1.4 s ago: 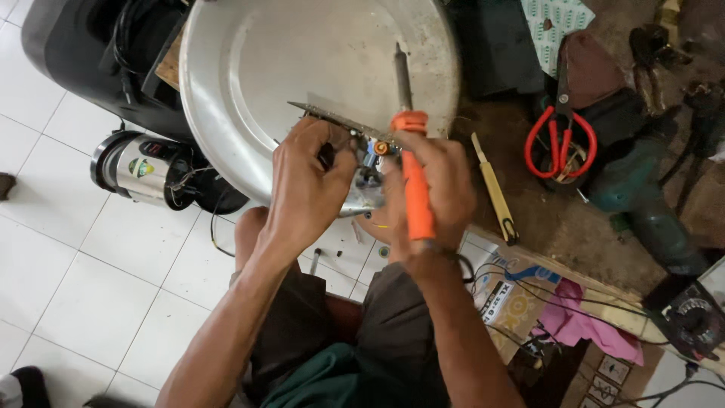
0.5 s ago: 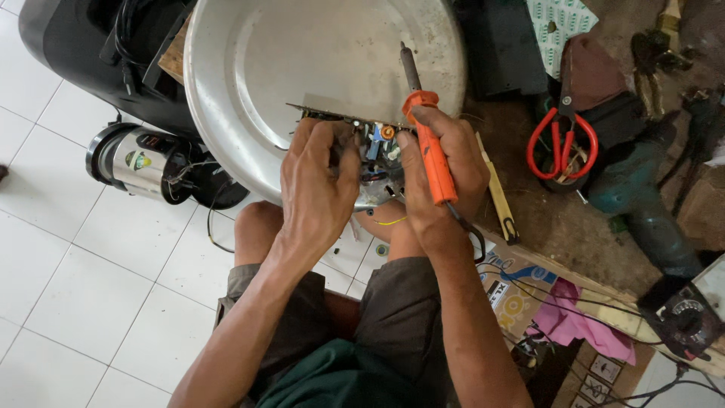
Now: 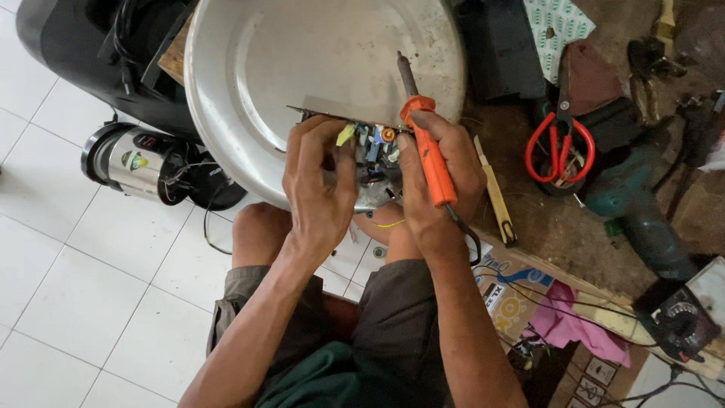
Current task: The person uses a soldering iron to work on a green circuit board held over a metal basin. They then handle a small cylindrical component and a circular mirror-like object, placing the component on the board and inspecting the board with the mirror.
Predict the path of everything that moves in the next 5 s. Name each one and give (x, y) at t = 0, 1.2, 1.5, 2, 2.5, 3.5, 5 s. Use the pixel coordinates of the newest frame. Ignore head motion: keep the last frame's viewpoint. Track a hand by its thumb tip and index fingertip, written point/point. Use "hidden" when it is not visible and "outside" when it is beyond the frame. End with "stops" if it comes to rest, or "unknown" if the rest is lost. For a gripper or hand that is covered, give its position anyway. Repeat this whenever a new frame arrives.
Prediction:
orange soldering iron: (426, 138) (425, 140) (416, 161) (416, 212) (422, 204) (432, 155) (420, 194)
green circuit board: (357, 130) (354, 134) (353, 136) (330, 149) (328, 149) (327, 146) (332, 143)
left hand: (344, 140)/(348, 127) (362, 147)/(352, 134) (349, 142)/(352, 138) (294, 174)/(306, 165) (295, 172)/(301, 167) (304, 154)/(306, 157) (304, 155)/(309, 156)
right hand: (405, 136)/(418, 115) (405, 139)/(416, 118) (390, 159)/(401, 143) (409, 222)/(411, 202) (425, 202)/(420, 192) (434, 149)/(428, 143) (423, 188)/(419, 183)

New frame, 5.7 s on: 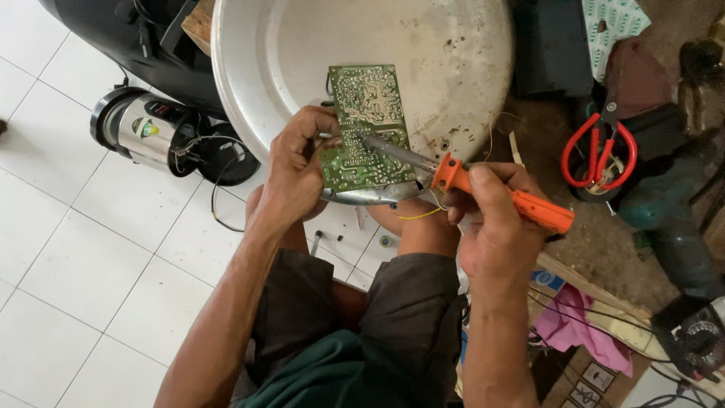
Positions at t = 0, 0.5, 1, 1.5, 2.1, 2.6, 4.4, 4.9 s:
orange soldering iron: (470, 182) (473, 175) (470, 181) (467, 191) (467, 193) (472, 194) outside outside
green circuit board: (368, 128) (368, 129) (367, 126) (366, 128) (367, 125) (370, 125) hidden (403, 140)
left hand: (340, 136)/(344, 139) (340, 136)/(343, 137) (344, 135)/(344, 139) (336, 142)/(343, 140) (340, 147)/(344, 141) (332, 150)/(338, 146) unknown
right hand: (477, 173)/(471, 174) (477, 161)/(472, 171) (479, 174)/(474, 175) (466, 181)/(465, 177) (455, 179)/(460, 169) (460, 178)/(462, 169) outside outside

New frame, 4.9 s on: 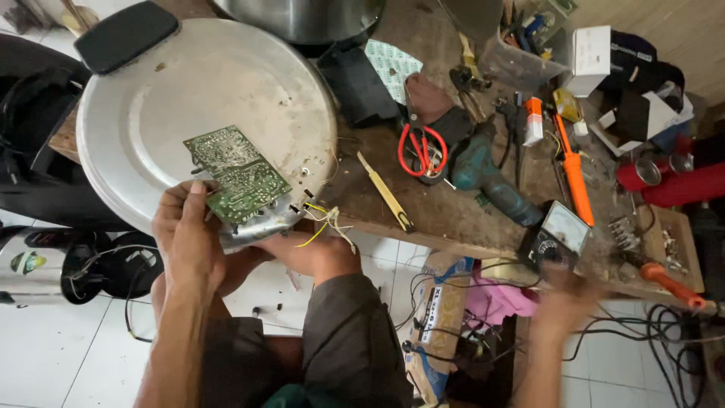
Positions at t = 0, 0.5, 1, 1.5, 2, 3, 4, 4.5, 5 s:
green circuit board: (236, 175) (262, 168) (423, 113) (417, 127) (396, 162) stops
small electronic component: hidden hidden hidden hidden (121, 345) outside outside outside outside
left hand: (200, 180)/(203, 185) (185, 176)/(193, 176) (115, 213)/(135, 214) (125, 233)/(144, 231) (120, 335)/(141, 337) outside outside outside outside
right hand: (571, 263)/(587, 261) (290, 151)/(301, 133) (450, 128)/(444, 133) (426, 135)/(448, 126) (115, 354)/(101, 348) outside/(64, 407) outside stops

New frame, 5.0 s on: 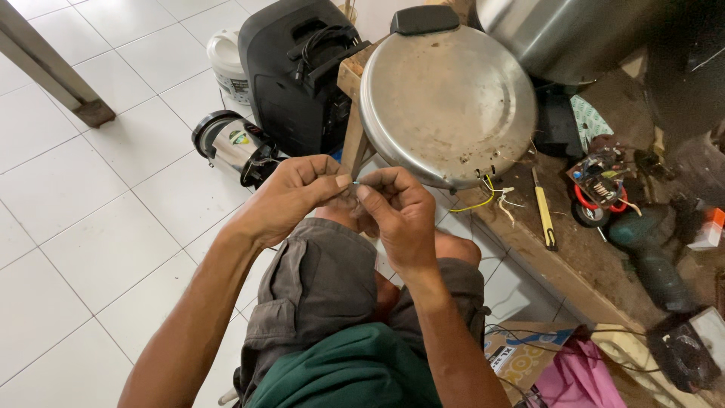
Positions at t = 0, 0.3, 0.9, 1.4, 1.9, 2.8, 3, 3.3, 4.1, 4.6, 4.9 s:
small electronic component: (356, 182) (354, 183) (355, 184) (356, 184) (356, 185) (358, 184) (358, 184) (359, 184) (388, 197) (373, 221) (384, 238)
left hand: (351, 178)/(351, 184) (351, 177)/(351, 183) (349, 179)/(348, 184) (351, 180)/(351, 185) (351, 181)/(353, 186) (357, 180)/(355, 188) (356, 182)/(354, 188) (352, 180)/(351, 186) (381, 192)/(379, 199) (395, 208)/(394, 212) (382, 235)/(378, 250)
right hand: (361, 185)/(363, 181) (360, 185)/(361, 181) (360, 186)/(358, 183) (362, 186)/(360, 182) (363, 185)/(361, 181) (363, 185)/(362, 183) (366, 186)/(366, 184) (366, 188)/(366, 185) (451, 201)/(453, 196) (577, 359)/(601, 366) (585, 326)/(610, 349)

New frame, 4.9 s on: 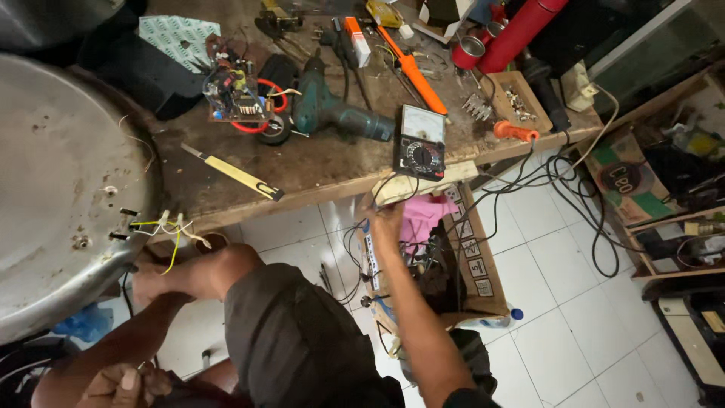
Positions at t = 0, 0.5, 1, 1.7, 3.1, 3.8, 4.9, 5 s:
small electronic component: (142, 365) (183, 327) (227, 286) hidden outside outside outside outside
black multimeter probe: (325, 279) (328, 256) (376, 342) (288, 284) outside outside outside outside
black multimeter probe: hidden (339, 255) (381, 323) (321, 261) outside outside stops
left hand: (132, 372)/(154, 378) (219, 341)/(229, 340) (231, 294)/(241, 279) outside outside outside outside outside
right hand: (361, 207)/(390, 196) (330, 253)/(318, 256) (398, 307)/(396, 321) (263, 257)/(270, 283) outside outside outside outside

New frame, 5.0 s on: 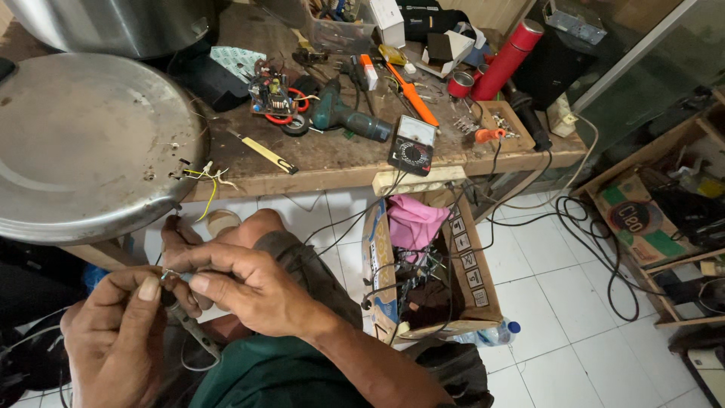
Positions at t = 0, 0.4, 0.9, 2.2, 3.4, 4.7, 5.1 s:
small electronic component: (165, 275) (166, 276) (166, 276) (144, 251) hidden hidden hidden
black multimeter probe: (193, 326) (193, 326) (193, 326) (186, 318) hidden (441, 242) hidden
black multimeter probe: (204, 278) (204, 277) (204, 278) (206, 262) (195, 252) (444, 244) hidden
left hand: (158, 280)/(171, 290) (159, 283)/(169, 285) (160, 285)/(170, 290) (146, 253)/(160, 249) (161, 272)/(170, 266) (157, 282)/(167, 288) (162, 254)/(152, 245)
right hand: (196, 281)/(170, 262) (194, 283)/(170, 262) (194, 283)/(170, 263) (181, 273)/(176, 248) (166, 258)/(178, 263) (433, 249)/(444, 246) (380, 159)/(393, 144)

